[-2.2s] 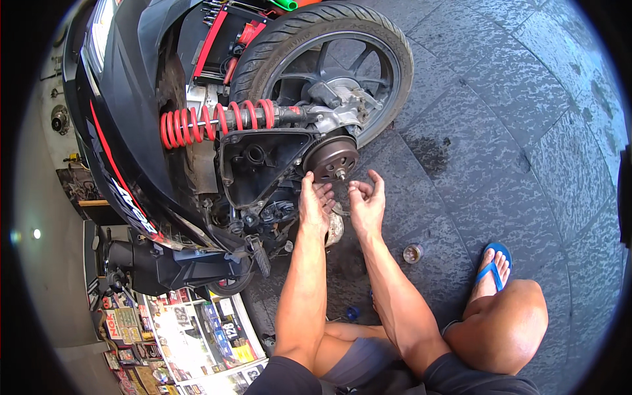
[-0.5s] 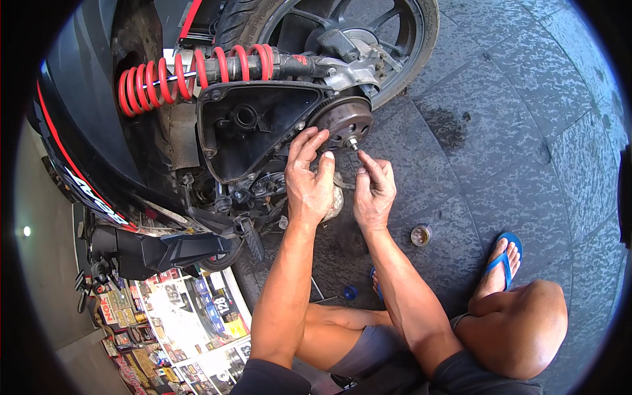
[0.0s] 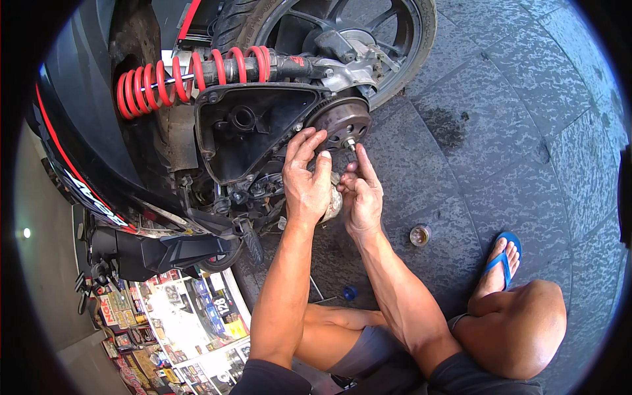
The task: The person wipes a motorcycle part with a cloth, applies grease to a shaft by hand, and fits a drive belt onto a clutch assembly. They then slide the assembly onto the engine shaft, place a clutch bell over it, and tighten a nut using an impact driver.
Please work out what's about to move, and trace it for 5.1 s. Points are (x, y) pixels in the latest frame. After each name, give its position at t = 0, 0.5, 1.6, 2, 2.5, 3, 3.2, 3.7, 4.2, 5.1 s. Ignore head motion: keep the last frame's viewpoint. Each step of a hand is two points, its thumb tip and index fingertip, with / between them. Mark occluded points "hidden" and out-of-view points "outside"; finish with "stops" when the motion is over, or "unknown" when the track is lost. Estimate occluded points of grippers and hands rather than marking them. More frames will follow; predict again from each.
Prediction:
blue jar lid: (349, 293) (349, 293) (358, 288) (378, 263) (416, 240) (425, 232) (424, 235) (417, 244) (401, 249) (341, 275)
small grease jar: (420, 235) (420, 235) (420, 235) (420, 235) (404, 267) hidden hidden hidden (437, 228) hidden
left hand: (324, 155)/(323, 135) (294, 163)/(289, 140) (369, 290)/(349, 286) (369, 263)/(379, 259) (384, 256)/(397, 254) (374, 268)/(383, 270) (379, 261)/(386, 265) (429, 237)/(430, 246) (421, 250)/(419, 245) (361, 264)/(364, 267)
right hand: (348, 180)/(358, 148) (370, 186)/(380, 164) (455, 186)/(458, 183) (386, 271)/(374, 236) (418, 249)/(415, 216) (434, 234)/(426, 206) (436, 235)/(426, 206) (431, 243)/(426, 210) (415, 206)/(424, 203) (387, 267)/(368, 242)

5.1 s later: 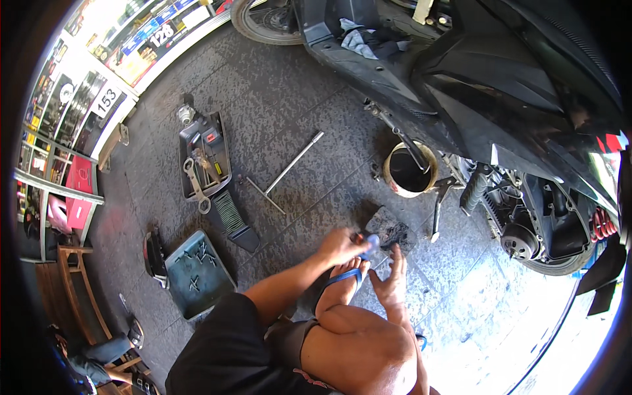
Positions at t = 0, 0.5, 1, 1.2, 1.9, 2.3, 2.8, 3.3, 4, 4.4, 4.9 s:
blue jar lid: (370, 244) (376, 258) (371, 272) (375, 258) (300, 198) stops
grey cloth rag: (367, 41) (367, 41) (367, 41) (367, 41) (367, 41) (360, 39) (372, 217) (411, 239) (409, 238) (384, 239) (377, 236)
left hand: (366, 245)/(354, 243) (377, 240)/(375, 253) (367, 248)/(373, 257) (364, 243)/(376, 255) (308, 166)/(301, 171) (385, 54)/(369, 44) (356, 223)/(361, 214) (392, 206)/(399, 220) (421, 229)/(430, 237) (403, 221)/(402, 229) (384, 203)/(391, 218)
right hand: (374, 272)/(398, 248) (369, 271)/(399, 244) (382, 256)/(401, 241) (384, 251)/(397, 243) (409, 287)/(420, 283) (388, 310)/(411, 300) (381, 226)/(373, 218) (386, 248)/(386, 236) (427, 244)/(436, 232) (407, 238)/(397, 229) (384, 245)/(384, 235)

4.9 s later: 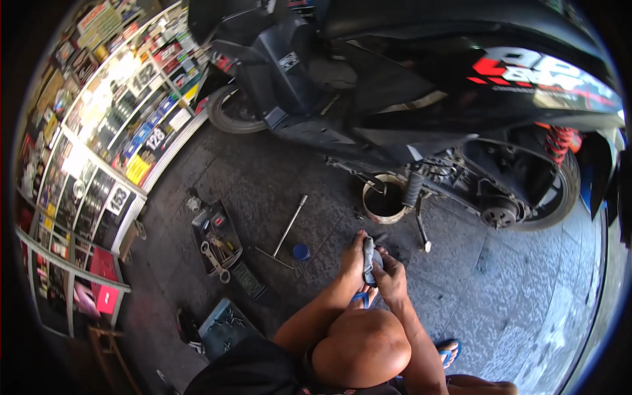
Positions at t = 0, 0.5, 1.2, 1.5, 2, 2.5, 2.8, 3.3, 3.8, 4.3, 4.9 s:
grey cloth rag: (369, 261) (331, 121) (318, 118) stops
cordless impact driver: (204, 211) (204, 211) (204, 211) (202, 208) (203, 204) (357, 250) (431, 289) (448, 282) (451, 282) (435, 298) (415, 313)
metal tray of tools: (217, 240) (217, 240) (217, 240) (217, 240) (217, 240) (217, 240) (215, 237) (239, 247) (250, 258) stops
steel socket: hidden hidden hidden hidden hidden (202, 220) (202, 220) (234, 216) (261, 222) (310, 230) (355, 256)
left hand: (361, 230)/(372, 241) (328, 124)/(321, 129) (207, 195)/(191, 202) (200, 200)/(194, 213) (204, 211)/(197, 213) (314, 247)/(318, 234) (247, 229)/(235, 232) (255, 280)/(252, 274) (266, 238)/(260, 248) (326, 245)/(319, 239) (376, 269)/(364, 267)
right hand: (372, 263)/(371, 256) (423, 266)/(425, 261) (526, 319)/(525, 312) (515, 325)/(515, 318) (462, 311)/(462, 302) (361, 275)/(361, 261) (417, 303)/(424, 298) (433, 296)/(437, 296) (435, 298)/(438, 295) (417, 313)/(420, 303) (403, 338)/(396, 324)

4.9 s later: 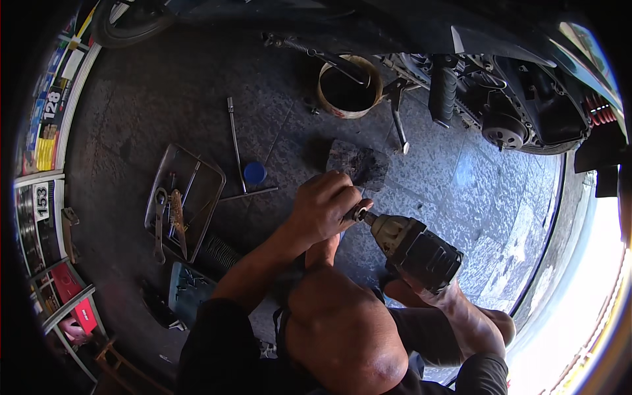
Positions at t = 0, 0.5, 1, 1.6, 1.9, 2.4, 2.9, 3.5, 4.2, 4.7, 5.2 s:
cordless impact driver: (418, 252) (427, 256) (453, 267) (463, 272) (435, 252) (428, 249) stops
steel socket: (358, 213) (376, 219) (426, 228) (448, 239) (440, 234) (428, 227) (419, 222) stops
dark wooden block: (357, 165) (357, 165) (357, 165) (357, 165) (357, 165) (357, 165) (356, 163) (459, 179) (490, 178) (491, 171) (484, 146)
left hand: (367, 201)/(351, 202) (385, 205)/(367, 208) (425, 211)/(405, 206) (443, 222)/(429, 219) (423, 218)/(417, 216) (401, 221)/(402, 217) (404, 221)/(405, 199) (359, 171)/(355, 165) (337, 172)/(331, 166) (339, 174)/(335, 169) (354, 172)/(348, 166)
right hand: (404, 279)/(397, 267) (401, 281)/(401, 265) (424, 285)/(428, 269) (430, 290)/(435, 271) (408, 258)/(413, 244) (425, 235)/(430, 209) (361, 190)/(363, 148) (453, 201)/(470, 190) (500, 197)/(492, 200) (485, 180)/(489, 193) (480, 158)/(486, 162)

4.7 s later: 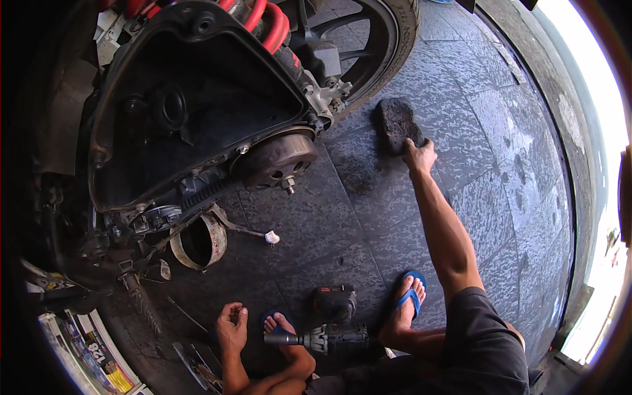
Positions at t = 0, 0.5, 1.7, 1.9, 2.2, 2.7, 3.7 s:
cordless impact driver: (337, 333) (337, 333) (333, 297) (330, 281) (328, 276) (333, 267) (333, 265)
steel socket: (278, 339) (278, 339) (297, 235) (292, 213) (290, 201) (298, 194) (298, 194)
dark wooden block: (399, 125) (355, 122) stops
left hand: (243, 309)/(240, 306) (248, 302)/(244, 299) (313, 203)/(320, 207) (309, 193)/(314, 194) (308, 189)/(313, 197) (297, 237)/(291, 230) (309, 255)/(300, 243)
right hand: (405, 138)/(426, 139) (369, 133)/(385, 123) (315, 268)/(317, 255) (315, 257)/(316, 246) (309, 253)/(312, 241) (305, 258)/(307, 242) (301, 266)/(305, 251)

